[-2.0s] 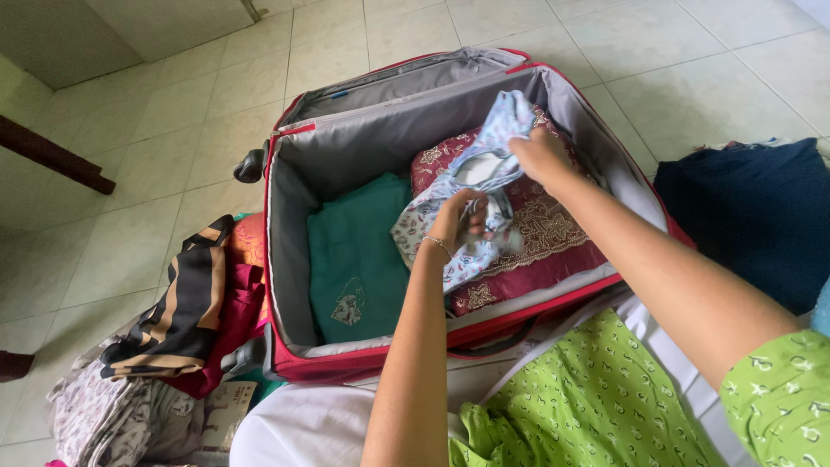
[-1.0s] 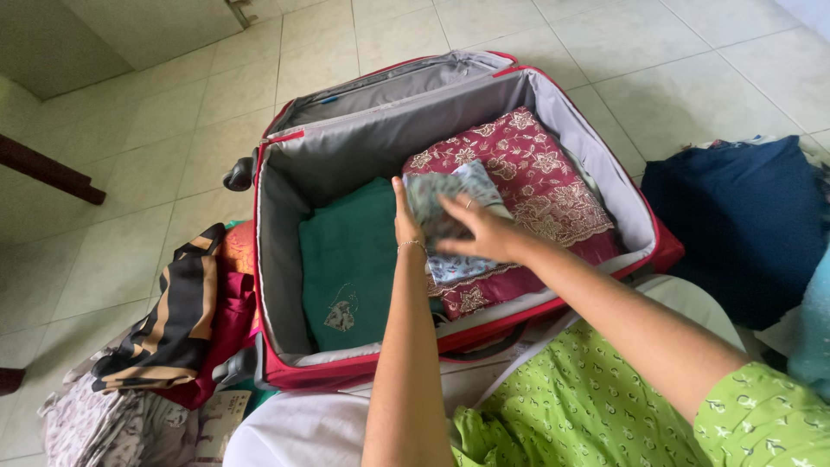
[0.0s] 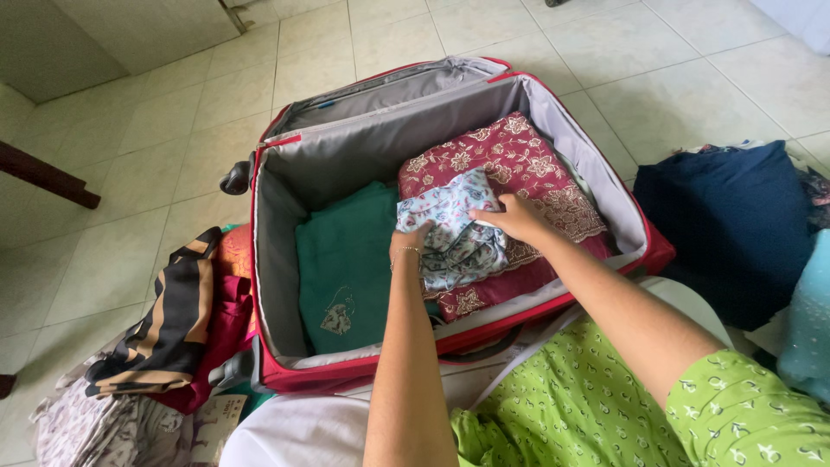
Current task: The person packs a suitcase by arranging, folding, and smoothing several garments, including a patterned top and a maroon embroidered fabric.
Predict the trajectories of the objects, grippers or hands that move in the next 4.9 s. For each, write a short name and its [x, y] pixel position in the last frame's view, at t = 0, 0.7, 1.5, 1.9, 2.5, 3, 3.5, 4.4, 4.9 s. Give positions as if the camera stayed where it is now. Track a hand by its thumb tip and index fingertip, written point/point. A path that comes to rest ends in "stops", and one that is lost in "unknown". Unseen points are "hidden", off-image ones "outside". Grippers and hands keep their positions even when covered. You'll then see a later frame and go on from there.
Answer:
light blue floral top: [451, 228] [461, 210] [472, 230] [467, 233] [462, 230] [463, 224] stops
left hand: [432, 222]/[405, 227] [426, 196]/[422, 201] [442, 225]/[422, 238] [433, 222]/[422, 239] [416, 224]/[421, 217] [447, 240]/[436, 209] [456, 251]/[445, 211] [455, 250]/[439, 206] [457, 249]/[435, 205]
right hand: [474, 218]/[496, 213] [479, 197]/[472, 199] [495, 207]/[506, 177] [464, 241]/[456, 206] [493, 201]/[489, 191] [472, 223]/[472, 212] [469, 243]/[487, 232] [472, 243]/[476, 217] [473, 227]/[484, 221]

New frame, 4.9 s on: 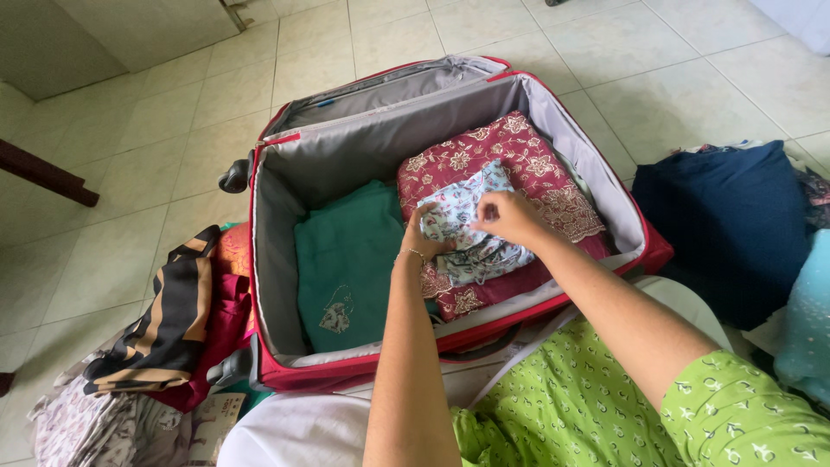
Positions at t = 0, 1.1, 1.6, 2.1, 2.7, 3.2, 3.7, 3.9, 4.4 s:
light blue floral top: [467, 224] [473, 217] [470, 220] [472, 223] [474, 221] [471, 220] [471, 206] [462, 203] [675, 131]
left hand: [456, 250]/[434, 206] [453, 246]/[440, 201] [454, 248]/[438, 202] [445, 230]/[437, 204] [450, 237]/[437, 206] [448, 230]/[434, 206] [427, 209]/[427, 211] [411, 194]/[421, 207] [445, 238]/[450, 226]
right hand: [472, 227]/[483, 222] [445, 266]/[442, 216] [452, 251]/[462, 202] [464, 235]/[453, 208] [475, 236]/[445, 220] [462, 231]/[474, 190] [473, 246]/[456, 201] [480, 226]/[467, 210] [693, 141]/[702, 122]

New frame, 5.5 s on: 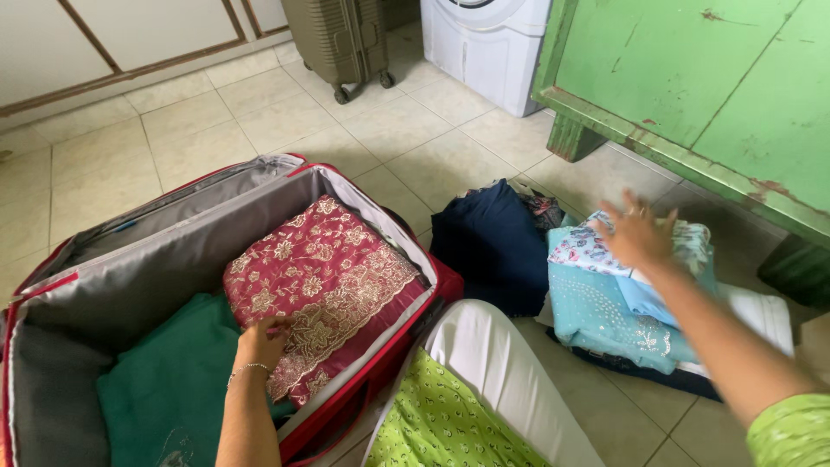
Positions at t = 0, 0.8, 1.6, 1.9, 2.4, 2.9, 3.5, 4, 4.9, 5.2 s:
light blue floral top: [629, 246] [652, 244] hidden hidden hidden hidden hidden hidden hidden hidden
maroon embroidered fabric: [324, 288] [324, 288] [324, 288] [324, 288] [267, 290] [276, 281] [282, 280] [288, 282] [291, 264] [205, 316]
left hand: [286, 333]/[290, 318] [291, 332]/[287, 321] [300, 329]/[256, 327] [264, 320]/[238, 343] [269, 328]/[252, 348] [256, 295]/[276, 312] [246, 304]/[271, 319] [297, 315]/[274, 308] [206, 288]/[227, 286] [127, 343]/[165, 342]
right hand: [597, 229]/[602, 205] [532, 242]/[547, 221] [303, 333]/[305, 292] [299, 358]/[292, 296] [292, 405]/[260, 319] [296, 329]/[265, 300] [309, 262]/[297, 254] [291, 259]/[307, 256] [288, 230]/[303, 204] [237, 360]/[213, 357]

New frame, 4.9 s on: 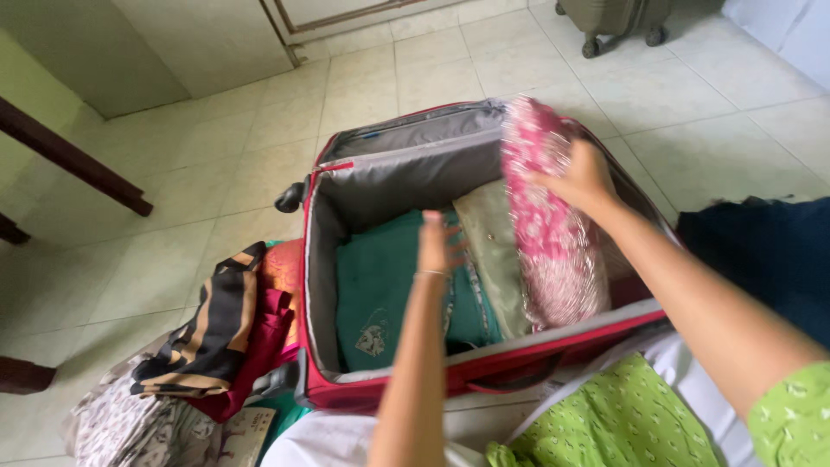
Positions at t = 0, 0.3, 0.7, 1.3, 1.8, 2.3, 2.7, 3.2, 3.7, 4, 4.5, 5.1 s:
maroon embroidered fabric: [551, 221] [471, 246] [451, 275] [478, 280] [482, 287] [491, 285] [495, 288] [455, 258] [475, 208] [486, 261] [496, 248] [503, 253]
left hand: [430, 214]/[438, 216] [357, 239]/[375, 246] [406, 274]/[374, 283] [419, 291]/[390, 272] [435, 305]/[419, 280] [460, 302]/[452, 266] [467, 309]/[477, 301] [363, 249]/[374, 253] [399, 228]/[412, 234] [439, 285]/[421, 288] [432, 255]/[410, 245] [443, 289]/[405, 260]
right hand: [526, 179]/[549, 155] [443, 288]/[425, 278] [456, 291]/[462, 280] [512, 266]/[533, 259] [511, 262]/[518, 260] [502, 254]/[528, 218] [488, 261]/[508, 246] [443, 201]/[457, 183] [537, 200]/[548, 179] [546, 269]/[564, 255] [543, 243]/[563, 231] [560, 296]/[578, 237]

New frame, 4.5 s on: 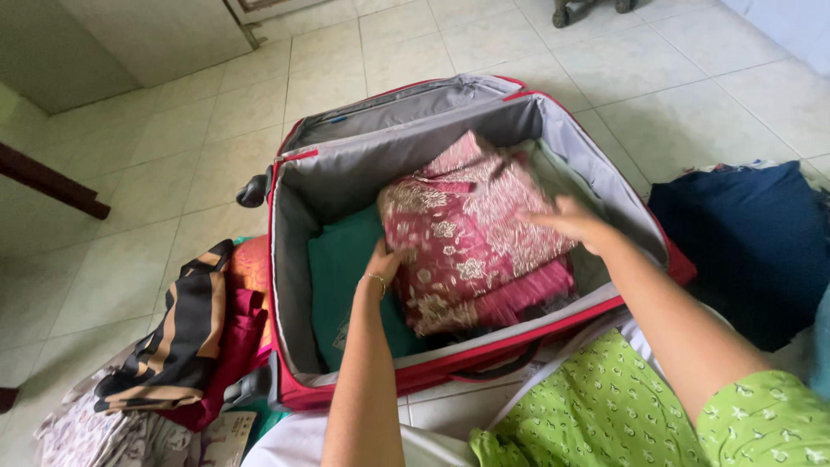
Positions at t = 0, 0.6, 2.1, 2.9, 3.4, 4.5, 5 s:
left hand: [412, 245]/[390, 236] [426, 279]/[387, 251] [422, 275]/[385, 250] [440, 292]/[404, 244] [439, 293]/[401, 246] [436, 293]/[400, 249] [390, 218]/[399, 227]
right hand: [522, 229]/[542, 215] [542, 280]/[559, 220] [514, 227]/[529, 210] [532, 231]/[583, 200] [530, 231]/[579, 205] [527, 235]/[561, 214] [469, 242]/[473, 231]

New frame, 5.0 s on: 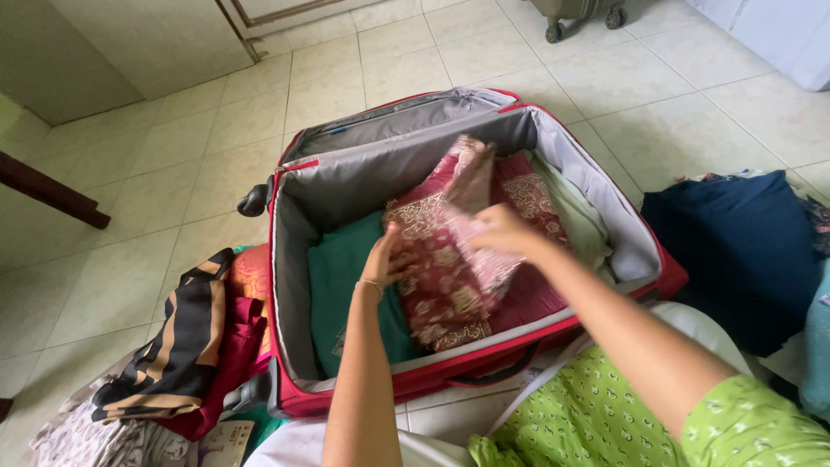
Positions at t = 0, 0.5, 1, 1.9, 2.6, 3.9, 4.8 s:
maroon embroidered fabric: [467, 249] [430, 256] [439, 262] [444, 262] [445, 259] [444, 266] [434, 269]
plain maroon blouse with embroidered trim: [529, 266] [529, 266] [511, 244] [495, 243] [503, 254] [486, 245] [454, 247]
left hand: [393, 223]/[400, 233] [407, 266]/[374, 264] [408, 265]/[386, 253] [409, 266]/[386, 256] [415, 262]/[372, 256] [412, 263]/[375, 254] [375, 264]/[358, 263]
right hand: [471, 247]/[474, 237] [405, 329]/[415, 313] [494, 266]/[526, 231] [480, 288]/[462, 251] [464, 239]/[469, 234] [467, 258]/[492, 245] [436, 260]/[437, 239]

